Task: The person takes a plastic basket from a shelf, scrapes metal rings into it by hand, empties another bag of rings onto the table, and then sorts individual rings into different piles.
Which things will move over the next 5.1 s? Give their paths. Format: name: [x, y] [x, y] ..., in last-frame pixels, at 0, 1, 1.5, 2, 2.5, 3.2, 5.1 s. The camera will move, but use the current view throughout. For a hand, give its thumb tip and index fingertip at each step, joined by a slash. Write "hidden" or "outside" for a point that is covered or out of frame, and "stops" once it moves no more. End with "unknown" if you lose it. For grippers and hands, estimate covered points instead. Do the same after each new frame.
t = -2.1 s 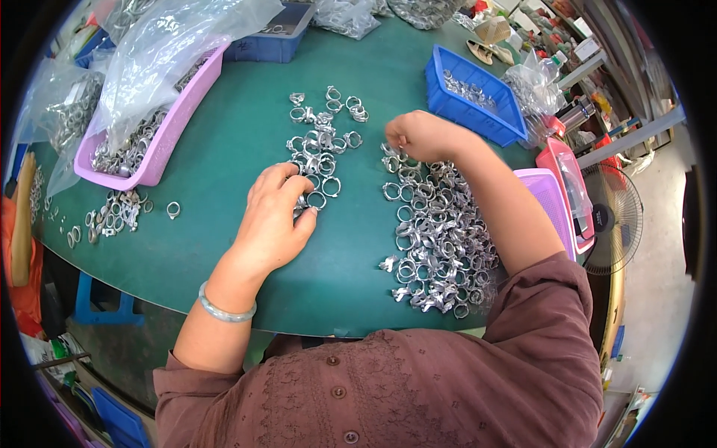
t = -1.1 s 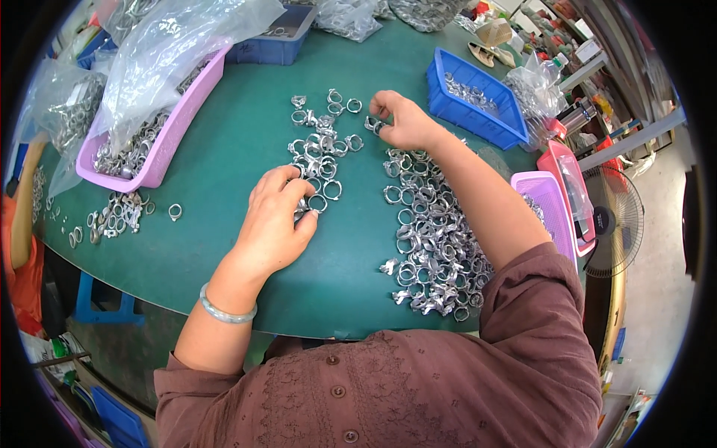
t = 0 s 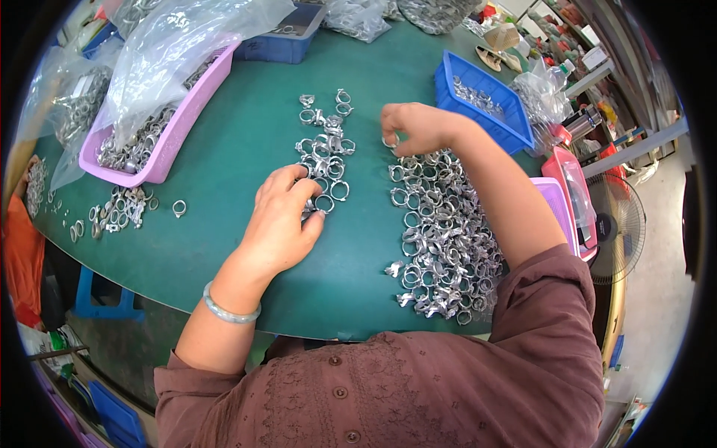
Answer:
silver metal ring: [343, 109] [348, 123] hidden hidden hidden hidden hidden
right hand: [394, 149]/[386, 133] [347, 135]/[336, 124] [383, 159]/[376, 146] [373, 154]/[361, 131] [352, 157]/[335, 140] [321, 126]/[313, 114] [375, 191]/[338, 193]

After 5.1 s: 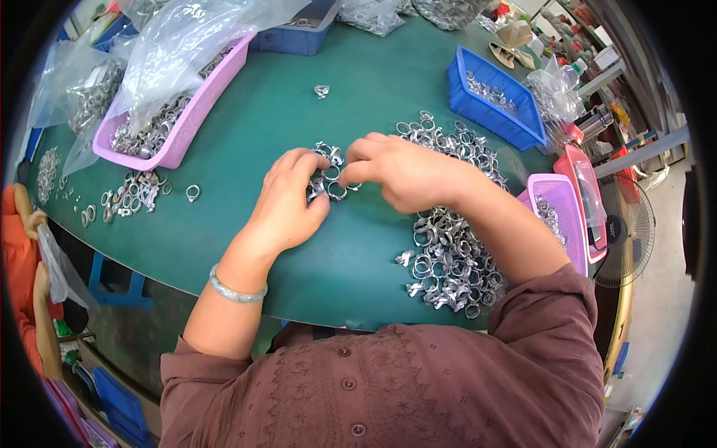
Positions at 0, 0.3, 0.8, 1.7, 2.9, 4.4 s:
left hand: [319, 194]/[323, 167] [314, 192]/[322, 162] [292, 172]/[291, 142] [282, 166]/[289, 141] [276, 161]/[284, 140] [296, 157]/[294, 146]
right hand: [388, 181]/[351, 182] [373, 205]/[362, 198] [339, 179]/[331, 159] [331, 164]/[316, 153] [334, 198]/[305, 174] [330, 170]/[315, 162]

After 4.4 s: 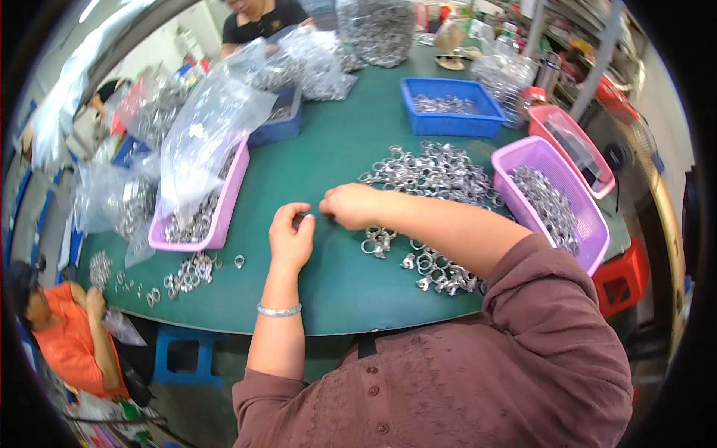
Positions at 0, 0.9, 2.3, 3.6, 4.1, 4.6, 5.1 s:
pile of metal rings: [431, 196] [477, 222] [464, 214] [424, 197] [411, 185] stops
right hand: [339, 218]/[327, 216] [482, 292]/[480, 273] [583, 245]/[588, 234] [451, 276]/[465, 222] [407, 247]/[410, 200] [407, 240]/[407, 201] [413, 237]/[411, 199]

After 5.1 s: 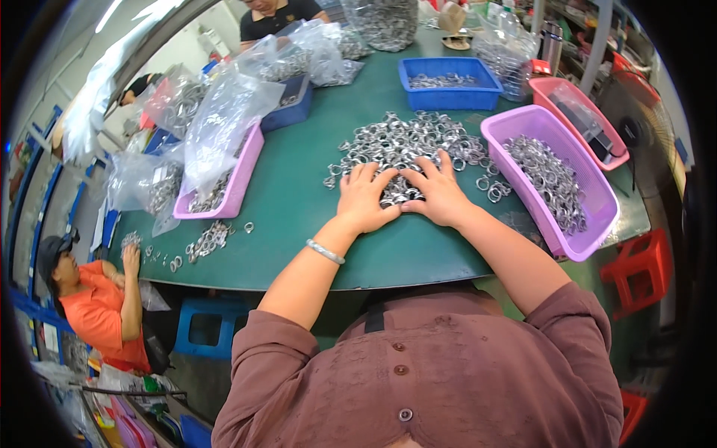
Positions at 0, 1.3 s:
left hand: [398, 207]/[394, 170] [240, 111]/[246, 90]
right hand: [406, 207]/[402, 170] [387, 215]/[390, 168]

